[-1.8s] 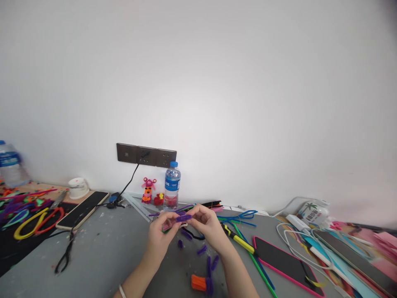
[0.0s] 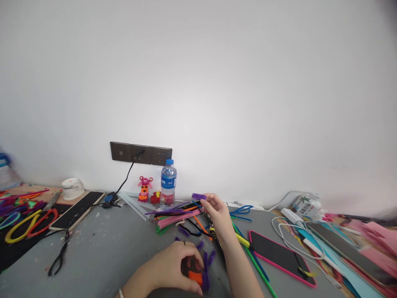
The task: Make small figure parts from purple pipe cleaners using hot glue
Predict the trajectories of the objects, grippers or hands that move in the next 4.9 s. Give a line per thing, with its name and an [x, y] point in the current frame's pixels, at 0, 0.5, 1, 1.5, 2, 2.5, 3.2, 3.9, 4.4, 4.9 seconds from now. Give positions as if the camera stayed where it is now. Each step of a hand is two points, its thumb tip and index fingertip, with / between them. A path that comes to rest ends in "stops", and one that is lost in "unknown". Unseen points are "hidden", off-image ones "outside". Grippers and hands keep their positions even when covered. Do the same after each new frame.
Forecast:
folded purple pipe cleaner part: [199, 197] [214, 191] [196, 199] [189, 204] [183, 214] [196, 201] [181, 216] stops
orange and purple pipe cleaner figure body: [197, 278] [192, 245] [175, 213] [175, 214] [166, 207] [190, 254] stops
left hand: [204, 296]/[204, 272] [194, 253]/[196, 243] [178, 217]/[175, 215] [178, 217]/[175, 217] [169, 209]/[169, 208] [188, 255]/[191, 256] [179, 219]/[176, 215] [178, 218]/[177, 217] stops
right hand: [201, 199]/[203, 198] [216, 195]/[218, 197] [199, 202]/[201, 201] [192, 207]/[193, 206] [187, 213]/[187, 210] [199, 202]/[198, 198] [183, 218]/[185, 216] [184, 220]/[186, 217] stops

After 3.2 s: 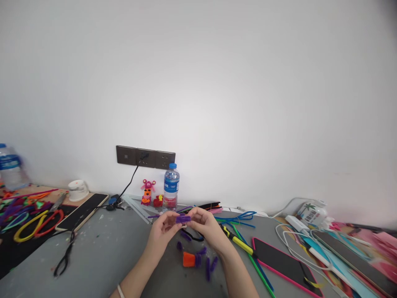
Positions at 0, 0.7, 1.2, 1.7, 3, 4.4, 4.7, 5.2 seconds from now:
folded purple pipe cleaner part: [184, 219] [184, 220] [184, 221] [184, 220] [209, 200] stops
left hand: [182, 223]/[179, 218] [181, 222]/[180, 221] [182, 224]/[179, 223] [181, 223]/[178, 223] [162, 219]/[167, 215] [167, 225]/[174, 222] [168, 228]/[172, 224] [164, 223]/[169, 223]
right hand: [186, 222]/[187, 219] [187, 224]/[189, 221] [187, 223]/[189, 221] [187, 223]/[190, 222] [211, 203]/[213, 203] stops

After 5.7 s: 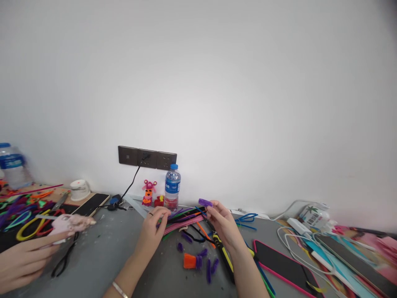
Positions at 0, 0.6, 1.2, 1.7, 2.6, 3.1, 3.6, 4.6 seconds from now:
folded purple pipe cleaner part: [205, 203] [186, 222] [181, 216] [187, 226] [187, 227] [179, 218] [171, 210] [173, 211]
pink hot glue gun: [67, 226] [67, 226] [67, 226] [80, 231] [79, 235] hidden hidden [197, 227]
left hand: [167, 215]/[172, 217] [181, 226]/[182, 222] [176, 221]/[176, 219] [182, 229]/[184, 227] [181, 229]/[183, 229] unknown
right hand: [208, 207]/[209, 206] [189, 223]/[190, 221] [199, 207]/[200, 203] [10, 275]/[32, 255] [22, 265]/[56, 253] unknown

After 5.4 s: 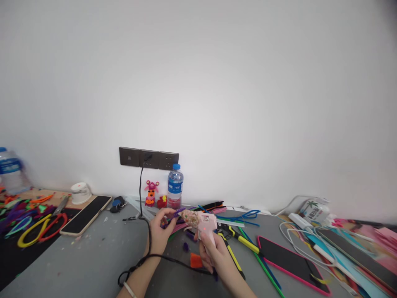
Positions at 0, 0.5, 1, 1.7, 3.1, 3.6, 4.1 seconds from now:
folded purple pipe cleaner part: [177, 212] [178, 213] [177, 212] [178, 211] hidden [187, 217] [181, 213]
pink hot glue gun: [205, 225] [207, 224] [209, 224] [209, 223] [184, 212] [61, 268] [77, 271]
right hand: [202, 232]/[195, 240] [204, 230]/[198, 240] [204, 228]/[199, 240] [203, 228]/[203, 241] [175, 236]/[168, 225] outside/[51, 274] [129, 297]/[128, 276]

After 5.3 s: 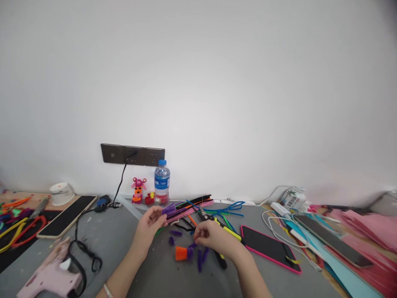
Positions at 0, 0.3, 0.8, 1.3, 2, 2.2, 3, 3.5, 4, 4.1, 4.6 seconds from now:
folded purple pipe cleaner part: [169, 210] [172, 213] [173, 217] [177, 222] [181, 229] [181, 229] [182, 232] [183, 234] [181, 227] stops
short purple pipe cleaner piece: [200, 261] [199, 262] [212, 240] [197, 219] [193, 225] [191, 227] [186, 232] [186, 235] [183, 225] stops
left hand: [167, 214]/[164, 212] [169, 216]/[166, 213] [173, 219]/[169, 219] [177, 225]/[171, 225] [180, 229]/[177, 228] [180, 230]/[177, 228] [182, 233]/[179, 231] [184, 235]/[180, 233] [181, 230]/[177, 229] [181, 227]/[176, 226] [180, 229]/[177, 225]
right hand: [199, 242]/[196, 243] [200, 257]/[202, 254] [205, 236]/[209, 235] [196, 215]/[195, 215] [191, 218]/[194, 218] [188, 218]/[193, 219] [187, 225]/[185, 225] [185, 227]/[185, 227] [186, 218]/[184, 218] [187, 217]/[185, 219] [186, 223]/[185, 227]

